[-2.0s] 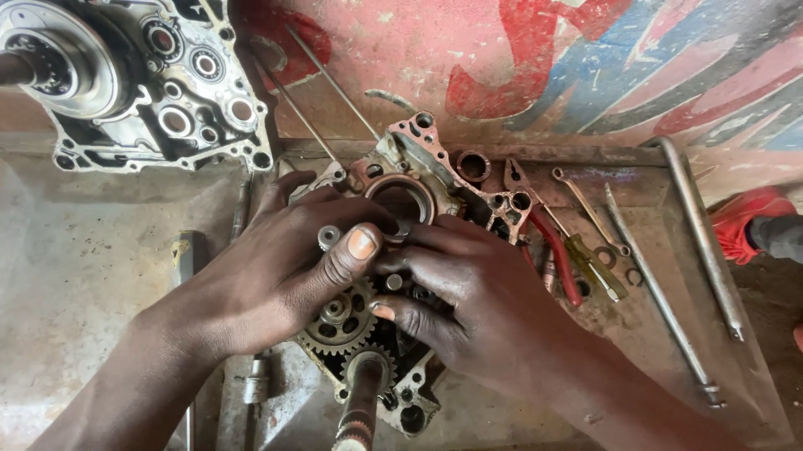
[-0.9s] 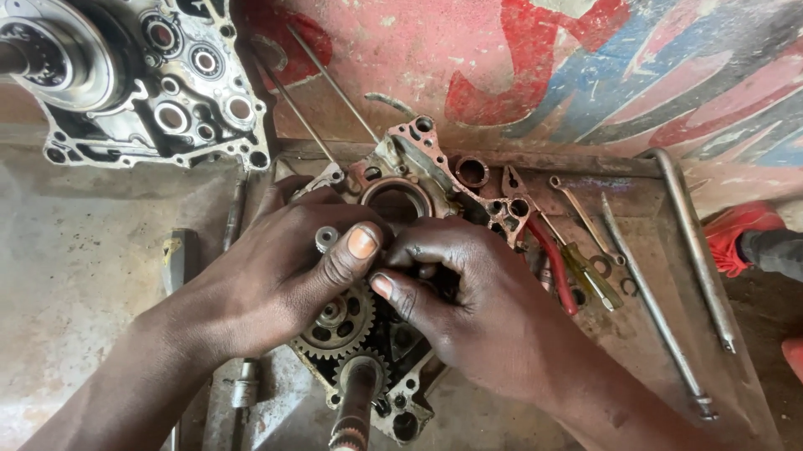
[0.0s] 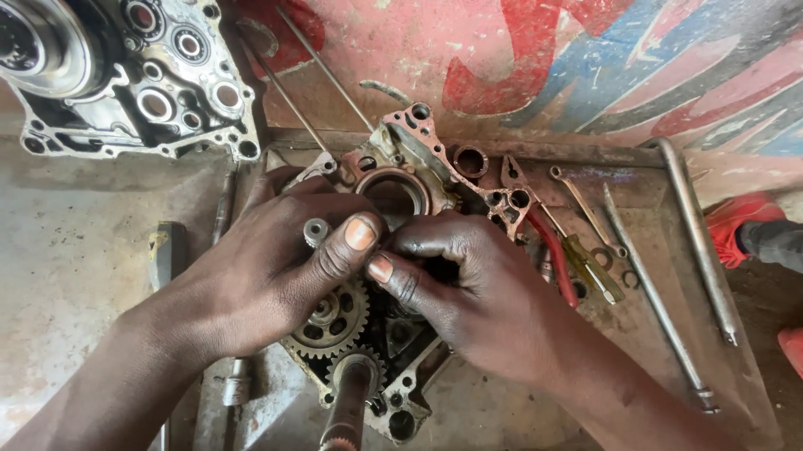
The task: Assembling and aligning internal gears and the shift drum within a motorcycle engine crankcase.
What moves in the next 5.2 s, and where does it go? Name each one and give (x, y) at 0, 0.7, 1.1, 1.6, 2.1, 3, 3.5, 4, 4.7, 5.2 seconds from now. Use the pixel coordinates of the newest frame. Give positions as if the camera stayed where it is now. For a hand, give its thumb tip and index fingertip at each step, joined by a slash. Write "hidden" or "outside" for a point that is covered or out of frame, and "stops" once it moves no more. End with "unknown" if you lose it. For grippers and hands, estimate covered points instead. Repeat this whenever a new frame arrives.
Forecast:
steel shift fork shaft: (383, 283) (383, 283) (386, 280) (411, 232) (397, 177) (395, 174) (398, 178) (411, 184) (391, 179) (389, 184)
left hand: (374, 229)/(353, 277) (375, 228)/(340, 274) (371, 229)/(343, 274) (415, 255)/(411, 226) (395, 206)/(400, 201) (380, 190)/(389, 223) (382, 199)/(389, 231) (399, 206)/(399, 240) (375, 201)/(388, 229) (375, 205)/(388, 243)
right hand: (367, 265)/(373, 284) (375, 297)/(353, 269) (377, 291)/(360, 272) (415, 213)/(419, 206) (401, 288)/(402, 259) (396, 329)/(397, 268) (378, 323)/(396, 241) (394, 327)/(381, 234) (404, 329)/(418, 255) (396, 326)/(422, 274)

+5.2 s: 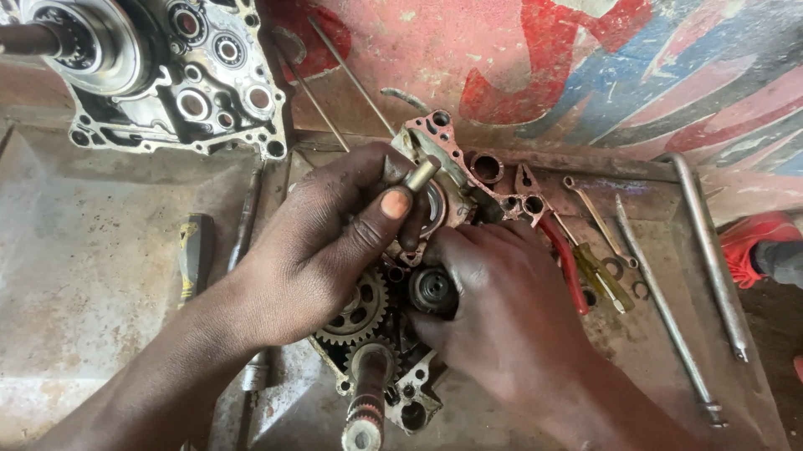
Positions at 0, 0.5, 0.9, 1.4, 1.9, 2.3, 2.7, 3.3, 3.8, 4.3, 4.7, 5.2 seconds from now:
steel shift fork shaft: (419, 177) (418, 176) (414, 173) (411, 170) (409, 169) (411, 168) (410, 167) (401, 159) (387, 130) (295, 73) (295, 81) (304, 89)
dark grooved shift drum: (432, 289) (446, 275) (518, 198) (485, 197) hidden hidden hidden hidden hidden hidden (483, 200) (483, 200)
metal shift fork: hidden hidden hidden hidden hidden hidden hidden (427, 289) (399, 206) (336, 171) (334, 174) (338, 178)
left hand: (406, 194)/(412, 232) (404, 192)/(423, 210) (404, 184)/(423, 216) (399, 184)/(414, 232) (394, 186)/(405, 221) (396, 184)/(404, 226) (393, 184)/(397, 215) (392, 173)/(411, 216) (389, 158)/(398, 153) (317, 105)/(322, 94) (316, 112)/(321, 101) (323, 118)/(333, 109)
right hand: (411, 318)/(437, 270) (418, 297)/(440, 255) (478, 209)/(523, 193) (456, 215)/(492, 166) (421, 268)/(443, 221) (391, 301)/(384, 252) (386, 313)/(377, 261) (441, 316)/(436, 284) (395, 230)/(403, 213) (416, 324)/(400, 270) (433, 309)/(407, 290) (419, 314)/(396, 278)

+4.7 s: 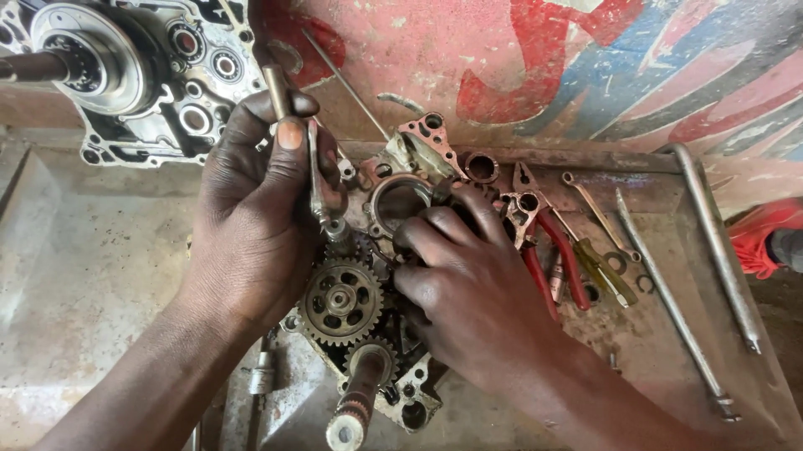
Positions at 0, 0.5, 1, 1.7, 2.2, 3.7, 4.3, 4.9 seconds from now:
metal shift fork: hidden hidden hidden hidden hidden (401, 294) (415, 294) (436, 301)
left hand: (300, 123)/(305, 112) (307, 129)/(317, 119) (307, 133)/(319, 118) (307, 133)/(319, 122) (307, 131)/(320, 123) (304, 131)/(319, 125) (299, 130)/(309, 132) (301, 132)/(316, 130)
right hand: (430, 309)/(404, 291) (417, 315)/(392, 279) (404, 323)/(411, 298) (426, 285)/(406, 286) (421, 309)/(407, 287) (402, 325)/(425, 292) (425, 319)/(425, 290) (418, 333)/(430, 298)

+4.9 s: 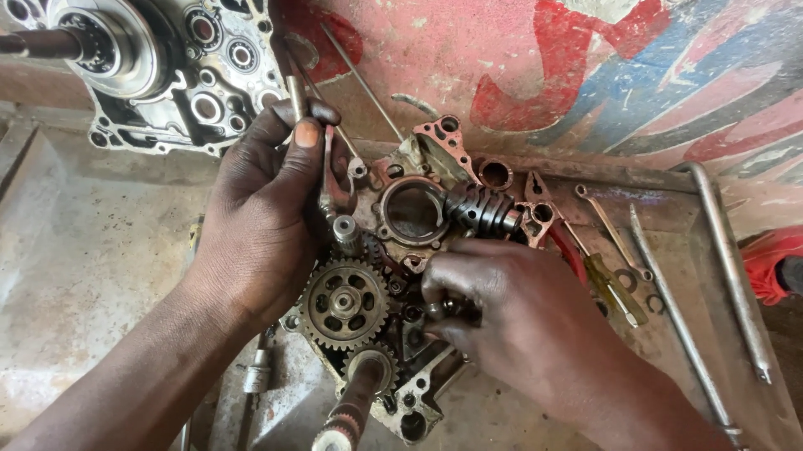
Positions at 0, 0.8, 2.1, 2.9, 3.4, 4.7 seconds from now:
metal shift fork: (442, 309) (414, 308) hidden (408, 292) (408, 300) (393, 286)
left hand: (315, 127)/(330, 125) (317, 129)/(331, 123) (316, 129)/(322, 140) (314, 130)/(320, 138) (316, 132)/(320, 143) (314, 131)/(324, 152)
right hand: (421, 341)/(436, 306) (408, 332)/(399, 295) (404, 328)/(409, 297) (429, 316)/(425, 306) (419, 328)/(413, 284) (478, 334)/(417, 275)

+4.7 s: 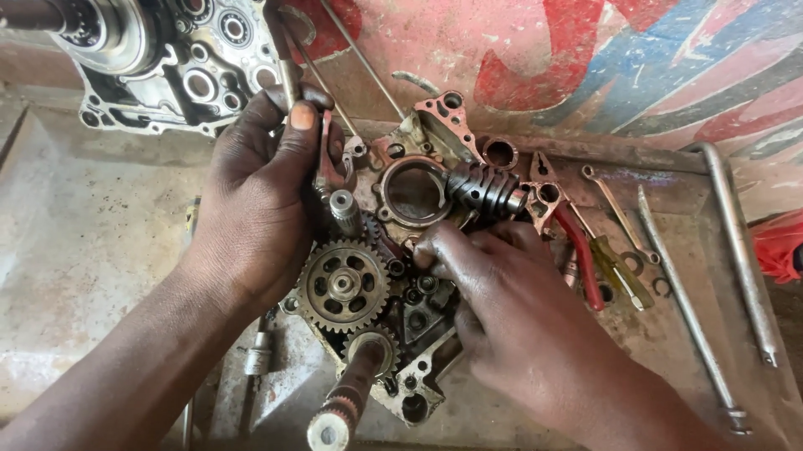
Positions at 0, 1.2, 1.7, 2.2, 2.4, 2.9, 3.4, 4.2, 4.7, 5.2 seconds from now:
steel shift fork shaft: (290, 84) (410, 148) (371, 115) (326, 95) (325, 102) (344, 119) stops
metal shift fork: (329, 165) (420, 212) (428, 223) (427, 278) (417, 276) (405, 285) (404, 284) (400, 317) (399, 290) (399, 282)
left hand: (310, 102)/(321, 125) (421, 168)/(439, 130) (383, 134)/(405, 138) (341, 119)/(367, 117) (340, 122)/(359, 130) (355, 138)/(378, 144) (358, 141)/(381, 152) stops
right hand: (481, 316)/(418, 256) (432, 226)/(416, 208) (441, 243)/(420, 243) (448, 291)/(437, 301) (435, 272)/(421, 291) (426, 283)/(407, 301) (427, 282)/(382, 265) (405, 352)/(385, 285) (401, 319)/(391, 272) (412, 311)/(422, 278)

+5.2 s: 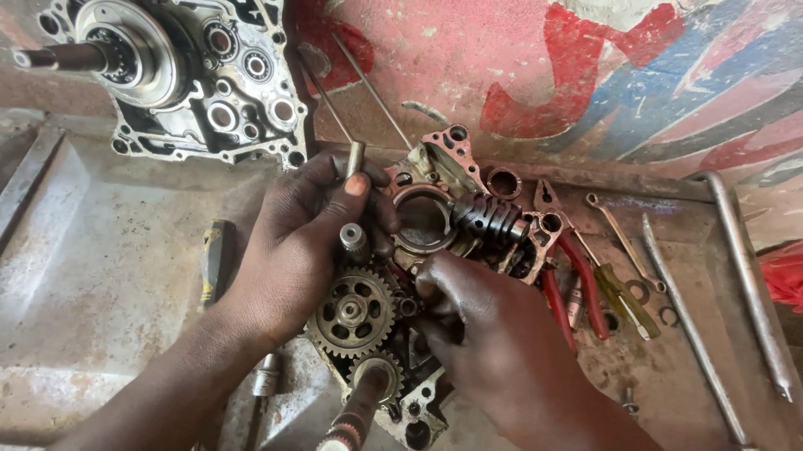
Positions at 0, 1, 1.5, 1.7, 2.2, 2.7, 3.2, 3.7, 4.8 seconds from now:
right hand: (417, 336)/(427, 304) (424, 329)/(427, 280) (420, 334)/(421, 287) (422, 335)/(428, 268) (422, 323)/(423, 259) (419, 321)/(421, 263) (412, 323)/(421, 257) (417, 319)/(422, 260) (496, 256)/(513, 200)

